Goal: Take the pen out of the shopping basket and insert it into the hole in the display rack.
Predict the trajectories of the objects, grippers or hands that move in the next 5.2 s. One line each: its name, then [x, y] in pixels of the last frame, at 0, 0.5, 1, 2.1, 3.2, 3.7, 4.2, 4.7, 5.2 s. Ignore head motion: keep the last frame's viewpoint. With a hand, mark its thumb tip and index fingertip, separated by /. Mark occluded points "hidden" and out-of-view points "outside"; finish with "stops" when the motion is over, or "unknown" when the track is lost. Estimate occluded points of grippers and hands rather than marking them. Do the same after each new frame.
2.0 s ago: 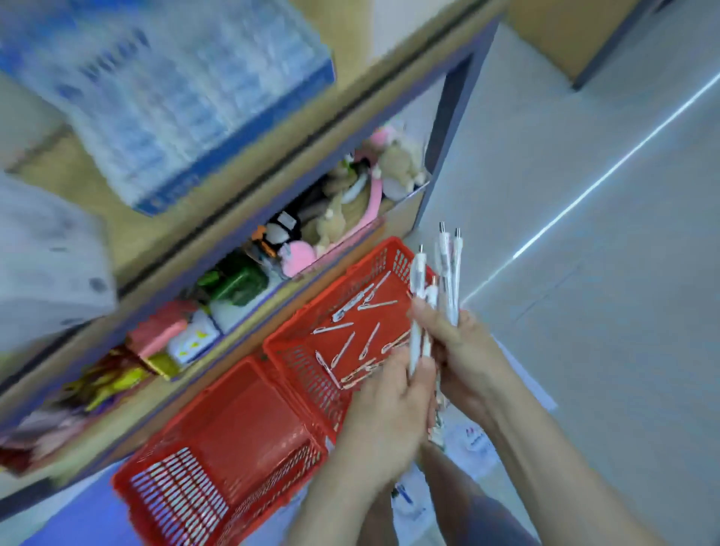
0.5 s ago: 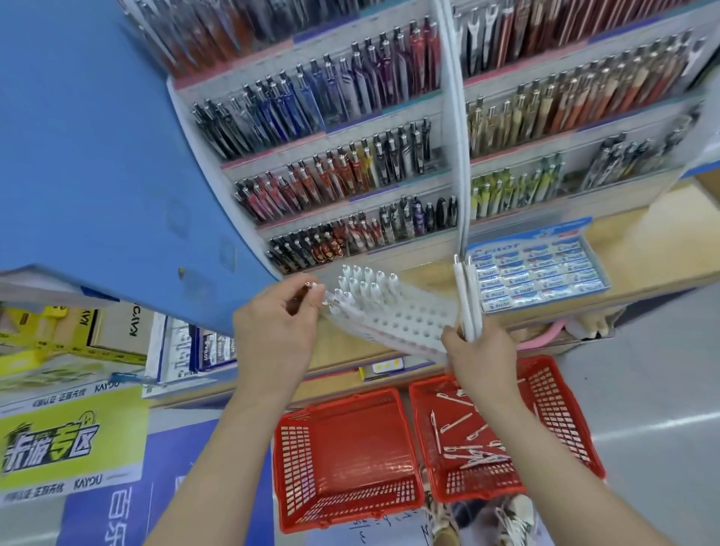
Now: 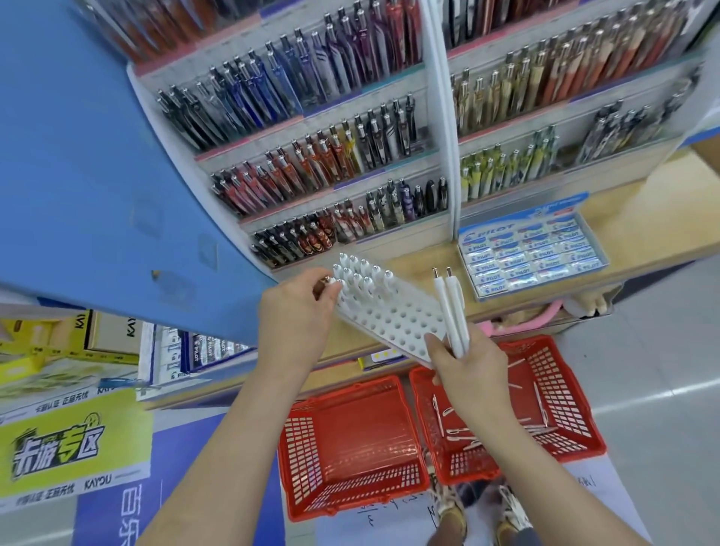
bunch of white pens: [452, 313] [450, 314] [454, 304] [450, 307] [486, 291] [487, 291] [470, 293] [486, 295] [476, 300]
white pen: hidden hidden hidden [393, 307] [346, 278] [353, 283] hidden hidden hidden
white pen: hidden hidden hidden hidden [448, 280] [440, 281] [430, 315] [322, 284] [346, 286]
left hand: [340, 277]/[337, 276] [333, 276]/[329, 275] [339, 287]/[334, 288] [360, 263]/[358, 273] [351, 268]/[345, 277] [360, 276]/[348, 278] [388, 284]/[392, 273] [321, 275]/[326, 278] [350, 281]/[347, 287]
right hand: [430, 336]/[444, 354] [429, 335]/[447, 346] [433, 324]/[454, 341] [427, 333]/[425, 344] [468, 299]/[472, 321] [467, 299]/[456, 321] [453, 309]/[453, 334] [461, 308]/[462, 329] [456, 313]/[458, 328]

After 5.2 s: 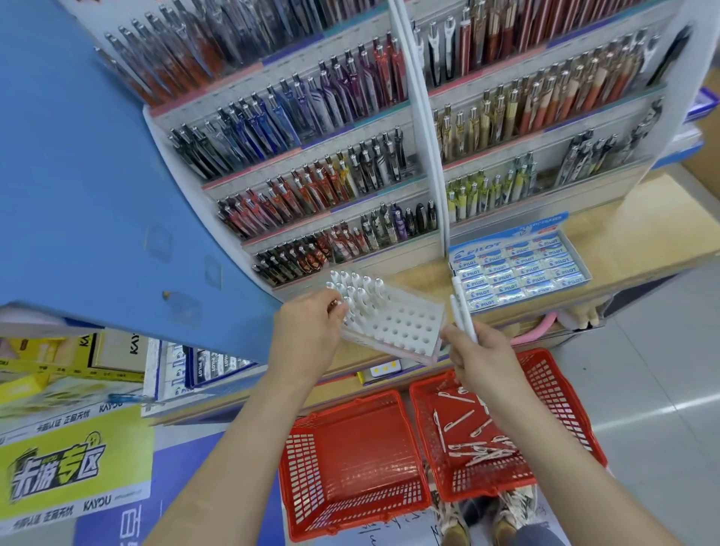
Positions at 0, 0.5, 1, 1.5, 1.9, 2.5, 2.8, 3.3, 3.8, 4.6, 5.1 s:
bunch of white pens: [464, 315] [452, 324] [433, 316] [470, 277] [495, 276] [467, 310] [465, 307] [457, 322] [430, 319] hidden hidden
white pen: hidden hidden hidden [421, 324] [401, 311] [342, 297] [352, 299] hidden hidden hidden hidden
left hand: [346, 298]/[343, 304] [349, 303]/[343, 301] [412, 298]/[419, 306] [418, 326]/[425, 336] [352, 305]/[357, 300] [343, 284]/[339, 279] [360, 291]/[355, 286] [356, 292]/[357, 291] [361, 300]/[357, 305] [366, 273]/[366, 273] [396, 278]/[387, 275]
right hand: [445, 327]/[447, 342] [438, 317]/[417, 313] [427, 328]/[403, 342] [447, 291]/[435, 311] [456, 306]/[449, 306] [471, 317]/[450, 318] [471, 321]/[451, 315] [460, 329]/[442, 322] [434, 342]/[435, 326] [442, 323]/[456, 306] [434, 334]/[440, 316]

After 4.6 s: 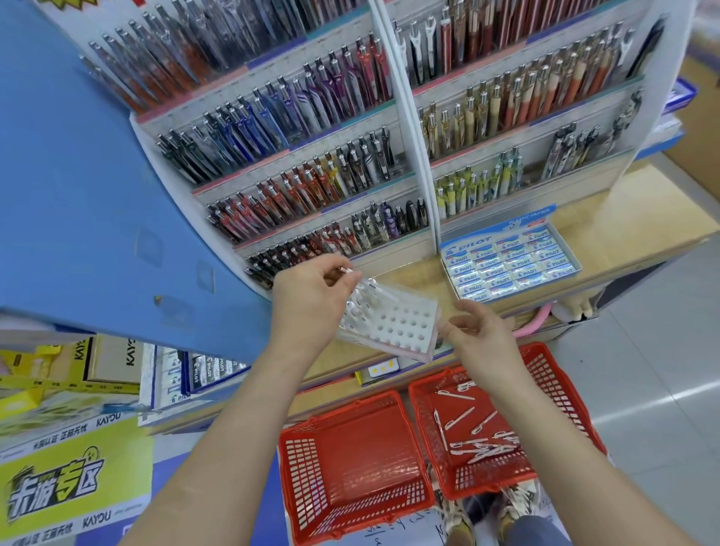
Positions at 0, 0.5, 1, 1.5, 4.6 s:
left hand: [358, 271]/[358, 271] [388, 276]/[380, 273] [394, 272]/[378, 264] [386, 340]/[402, 337] [672, 460]/[698, 450]
right hand: [436, 319]/[449, 301] [428, 330]/[434, 312] [436, 314]/[426, 294] [556, 378]/[544, 368] [647, 411]/[593, 420]

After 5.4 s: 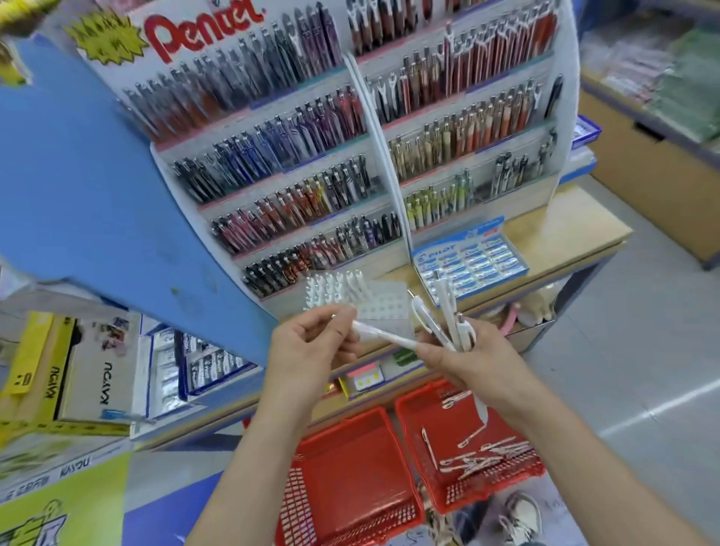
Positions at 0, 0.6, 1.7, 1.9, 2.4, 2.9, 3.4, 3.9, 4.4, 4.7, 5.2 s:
bunch of white pens: [450, 326] [457, 301] [443, 298] [433, 291] [437, 302] [435, 315] [437, 311] [445, 321] [435, 308] [437, 333] [432, 336]
white pen: [382, 334] [355, 271] hidden hidden hidden hidden hidden hidden hidden hidden hidden
white pen: hidden hidden [416, 285] [406, 292] [330, 282] [344, 281] hidden hidden hidden hidden hidden
white pen: hidden hidden hidden hidden hidden hidden [415, 282] [389, 289] [341, 281] [343, 291] [345, 296]
left hand: [352, 312]/[358, 315] [354, 253]/[354, 257] [390, 251]/[390, 255] [376, 264]/[378, 264] [330, 267]/[329, 266] [346, 268]/[345, 271] [354, 281]/[348, 280] [375, 270]/[376, 269] [328, 266]/[332, 265] [341, 279]/[342, 281] [346, 291]/[345, 290]
right hand: [416, 346]/[423, 351] [432, 302]/[444, 320] [421, 287]/[403, 293] [411, 284]/[395, 299] [421, 304]/[415, 310] [426, 302]/[412, 301] [422, 293]/[405, 291] [403, 302]/[395, 295] [408, 299]/[418, 317] [405, 320]/[411, 338] [396, 329]/[408, 339]

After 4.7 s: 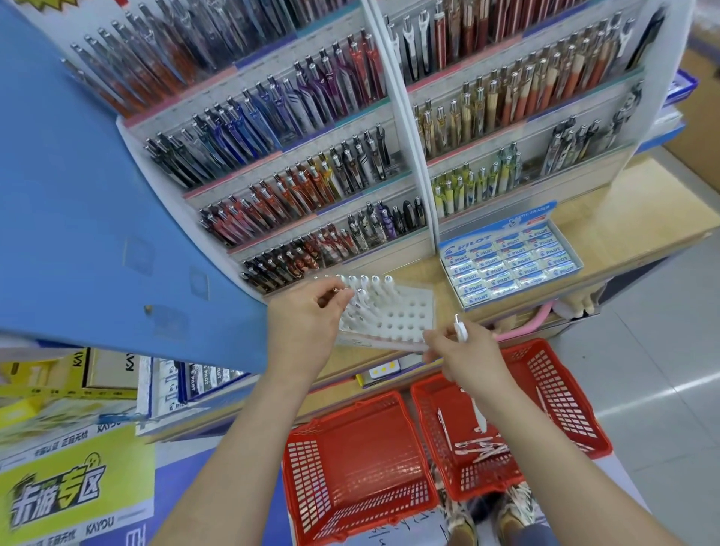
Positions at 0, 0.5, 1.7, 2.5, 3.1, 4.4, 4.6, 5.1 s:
clear perforated pen holder: [380, 314] [381, 321] [389, 334] [384, 320] [386, 317] hidden hidden hidden
bunch of white pens: [466, 349] [460, 354] [404, 301] hidden hidden hidden hidden hidden
left hand: [351, 288]/[353, 289] [358, 299]/[357, 298] [394, 285]/[396, 281] [369, 293]/[367, 297] [375, 288]/[366, 284] [484, 440]/[490, 437] [485, 441]/[487, 431] [471, 436]/[473, 423]
right hand: [428, 331]/[434, 352] [417, 341]/[430, 357] [415, 324]/[401, 323] [414, 338]/[425, 326] [421, 323]/[424, 317] [548, 437]/[554, 413] [539, 432]/[549, 404] [523, 422]/[513, 396]

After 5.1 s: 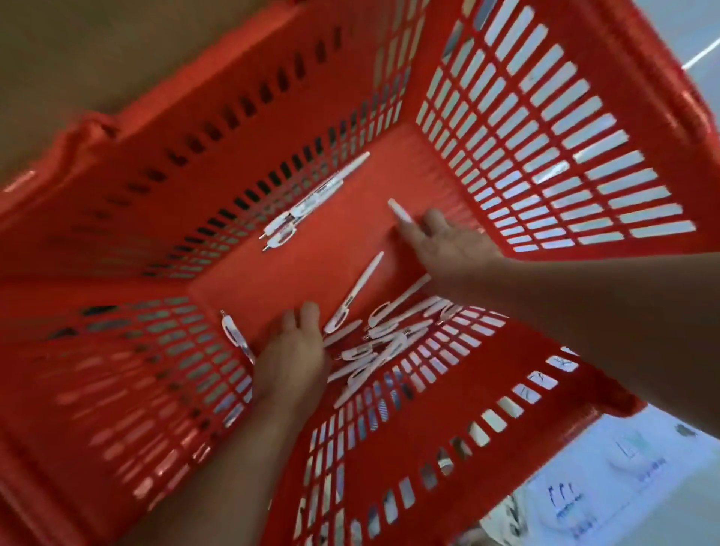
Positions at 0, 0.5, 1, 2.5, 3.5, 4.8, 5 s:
white pen: [354, 292] [356, 283] [295, 266] hidden hidden hidden hidden
left hand: [319, 350]/[317, 316] [336, 312]/[324, 288] [289, 295]/[278, 304] unknown
right hand: [431, 271]/[399, 215] [384, 254]/[364, 230] [361, 331]/[346, 310] unknown

